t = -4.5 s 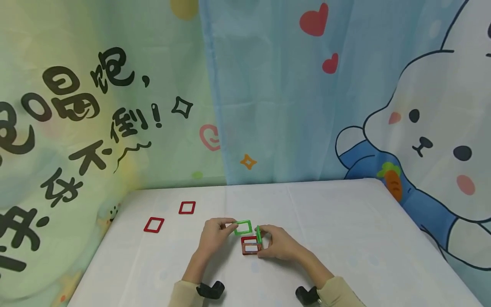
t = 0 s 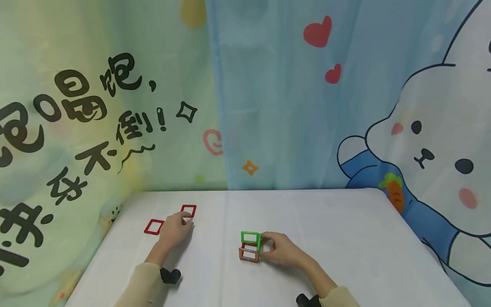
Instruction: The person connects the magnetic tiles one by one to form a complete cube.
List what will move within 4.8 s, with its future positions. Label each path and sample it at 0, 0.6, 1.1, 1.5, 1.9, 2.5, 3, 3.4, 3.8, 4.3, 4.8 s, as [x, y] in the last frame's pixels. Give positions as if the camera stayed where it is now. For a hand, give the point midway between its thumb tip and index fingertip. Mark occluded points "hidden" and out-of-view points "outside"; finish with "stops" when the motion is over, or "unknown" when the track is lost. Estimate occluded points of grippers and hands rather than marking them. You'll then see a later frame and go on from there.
red and green square magnetic tile: [188, 211] [188, 210] [189, 210] [189, 211] [190, 212] [190, 215] [193, 218] [206, 227] [220, 233] [230, 237] [236, 240]
left hand: [212, 215] [212, 215] [212, 213] [212, 213] [213, 212] [207, 210] [210, 215] [221, 222] [233, 226] [242, 231] [248, 234]
right hand: [273, 239] [270, 228] [271, 228] [269, 228] [267, 237] stops

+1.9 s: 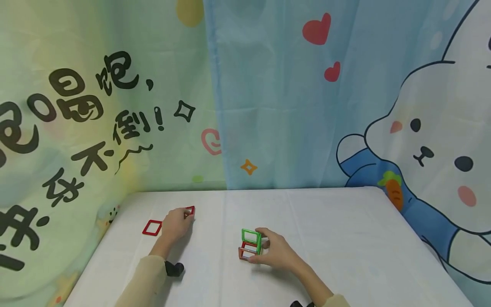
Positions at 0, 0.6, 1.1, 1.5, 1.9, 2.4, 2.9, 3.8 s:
red and green square magnetic tile: [189, 212] [189, 215] [192, 219] [205, 228] [220, 233] [229, 238] [235, 240] [238, 241]
left hand: [212, 212] [206, 210] [209, 215] [220, 222] [232, 226] [242, 231] [248, 234] [253, 239]

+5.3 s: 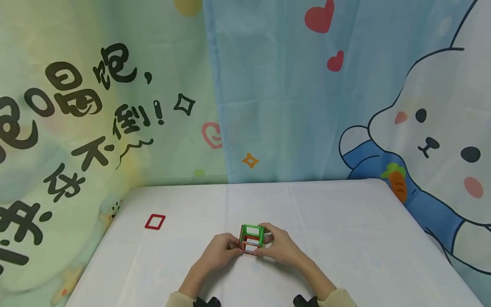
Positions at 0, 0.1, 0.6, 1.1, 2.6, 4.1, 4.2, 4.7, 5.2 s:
left hand: [259, 242] [258, 243] [259, 242] [257, 241] [260, 232] [174, 217] stops

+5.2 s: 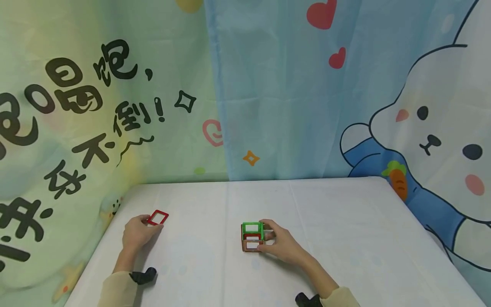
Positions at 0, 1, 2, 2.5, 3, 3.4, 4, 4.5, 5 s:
red square magnetic tile: [158, 218] [187, 216] [232, 222] [246, 227] [252, 230] stops
left hand: [177, 218] [204, 215] [248, 220] [259, 223] [264, 225] stops

